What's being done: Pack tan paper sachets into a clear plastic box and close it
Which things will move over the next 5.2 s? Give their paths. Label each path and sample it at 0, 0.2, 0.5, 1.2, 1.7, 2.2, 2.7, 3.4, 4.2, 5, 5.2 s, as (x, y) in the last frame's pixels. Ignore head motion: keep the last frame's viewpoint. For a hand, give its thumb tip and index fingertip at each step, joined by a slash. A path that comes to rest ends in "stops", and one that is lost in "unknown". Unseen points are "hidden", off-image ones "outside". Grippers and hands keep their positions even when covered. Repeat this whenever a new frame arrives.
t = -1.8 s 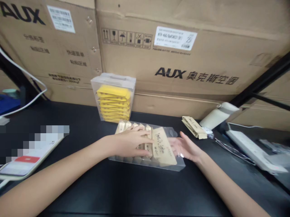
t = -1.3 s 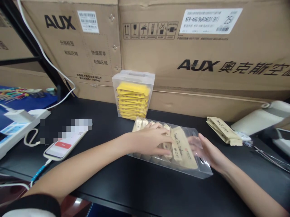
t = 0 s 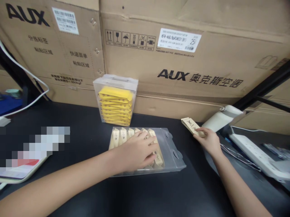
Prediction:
tan paper sachet: (192, 126) (191, 126) (187, 126) (181, 144) (176, 152) (168, 148) (169, 154) (166, 155) (165, 153) stops
tan paper sachet: (198, 134) (198, 134) (198, 134) (198, 134) (198, 134) (198, 134) (198, 134) (198, 134) (191, 132) (192, 140) (190, 142)
left hand: (156, 155)/(155, 150) (156, 155)/(155, 150) (156, 154)/(155, 150) (155, 154)/(154, 149) (155, 155)/(153, 145) (156, 155)/(152, 146) (157, 158)/(155, 147) (161, 166)/(168, 150) (160, 167)/(165, 147) (161, 168)/(165, 149) (160, 167)/(163, 149)
right hand: (193, 134)/(195, 131) (192, 132)/(194, 131) (198, 125)/(198, 127) (185, 136)/(183, 135) (185, 146)/(175, 132) (178, 135)/(170, 136) (172, 143)/(165, 136) (174, 144)/(167, 141) (189, 136)/(189, 130) (194, 123)/(188, 133) (189, 127)/(190, 134)

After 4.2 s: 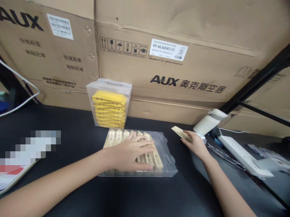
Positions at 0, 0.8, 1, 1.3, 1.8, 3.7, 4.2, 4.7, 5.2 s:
clear plastic box: (138, 154) (140, 154) (139, 154) (139, 155) (139, 155) (93, 158) (105, 153) (98, 142) (101, 138)
tan paper sachet: (182, 134) (182, 141) (180, 144) (172, 153) (175, 157) hidden hidden (101, 127) hidden
left hand: (152, 169)/(157, 149) (153, 170)/(157, 151) (152, 170)/(156, 152) (152, 170)/(156, 152) (152, 170)/(156, 153) (92, 143)/(94, 134) (84, 141)/(74, 153) (101, 106)/(111, 101) (106, 108)/(111, 114)
right hand: (181, 138)/(181, 132) (185, 126)/(180, 136) (181, 130)/(181, 136) (174, 146)/(170, 145) (167, 147)/(160, 139) unknown

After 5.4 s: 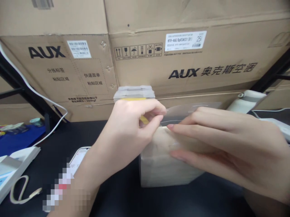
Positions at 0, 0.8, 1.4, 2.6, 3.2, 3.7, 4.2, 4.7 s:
clear plastic box: (172, 152) (176, 144) (175, 144) (175, 142) stops
left hand: (156, 116)/(167, 120) (169, 113)/(176, 117) (168, 114)/(176, 112) (168, 116)/(176, 117) (167, 116)/(175, 118) (167, 115)/(174, 119) (166, 116)/(174, 119) (167, 120)/(178, 125)

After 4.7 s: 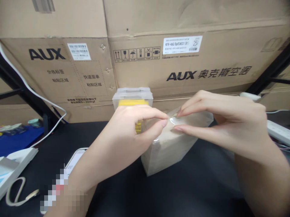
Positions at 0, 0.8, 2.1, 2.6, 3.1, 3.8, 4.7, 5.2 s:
clear plastic box: (171, 143) (170, 142) (169, 141) (166, 138) (163, 138) (165, 138) stops
left hand: (163, 122)/(173, 127) (165, 124)/(169, 120) (163, 124)/(162, 121) (161, 120)/(156, 117) (159, 119)/(152, 117) (163, 122)/(154, 119) (163, 121)/(157, 118) (161, 121)/(158, 119)
right hand: (175, 129)/(183, 120) (171, 123)/(174, 116) (190, 118)/(181, 110) (183, 111)/(185, 99) (180, 108)/(176, 97) (182, 113)/(176, 104) (182, 111)/(181, 107) (183, 113)/(179, 108)

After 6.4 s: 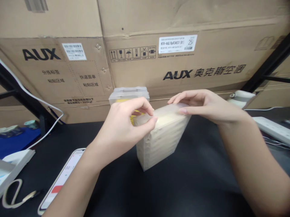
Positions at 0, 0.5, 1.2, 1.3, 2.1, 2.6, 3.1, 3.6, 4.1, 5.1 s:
right hand: (177, 112)/(174, 107) (179, 113)/(174, 107) (178, 112)/(174, 107) (178, 112)/(175, 107) (178, 112)/(177, 104) (180, 112)/(178, 110) (180, 112)/(178, 111) (179, 111)/(179, 112) (178, 111)/(180, 112) (178, 110)/(182, 112)

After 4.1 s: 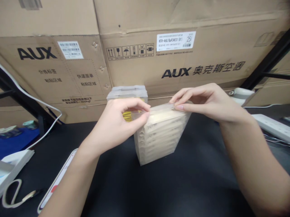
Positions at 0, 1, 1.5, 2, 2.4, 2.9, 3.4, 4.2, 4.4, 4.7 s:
clear plastic box: (160, 133) (161, 132) (161, 132) (162, 132) (163, 133) (163, 133) (163, 134) (169, 138) (172, 140) (179, 144)
left hand: (147, 115)/(152, 115) (149, 113)/(152, 115) (149, 114)/(150, 114) (155, 116)/(154, 113) (156, 116)/(156, 114) (156, 109)/(156, 113) (157, 117)/(153, 106) (152, 114)/(148, 104) (153, 116)/(149, 104) (156, 125)/(153, 110)
right hand: (176, 109)/(178, 110) (176, 108)/(180, 110) (176, 109)/(179, 109) (177, 105)/(179, 102) (176, 105)/(180, 102) (176, 104)/(182, 103) (177, 105)/(182, 104) (188, 114)/(195, 112) (193, 121)/(199, 118) (199, 131)/(210, 127)

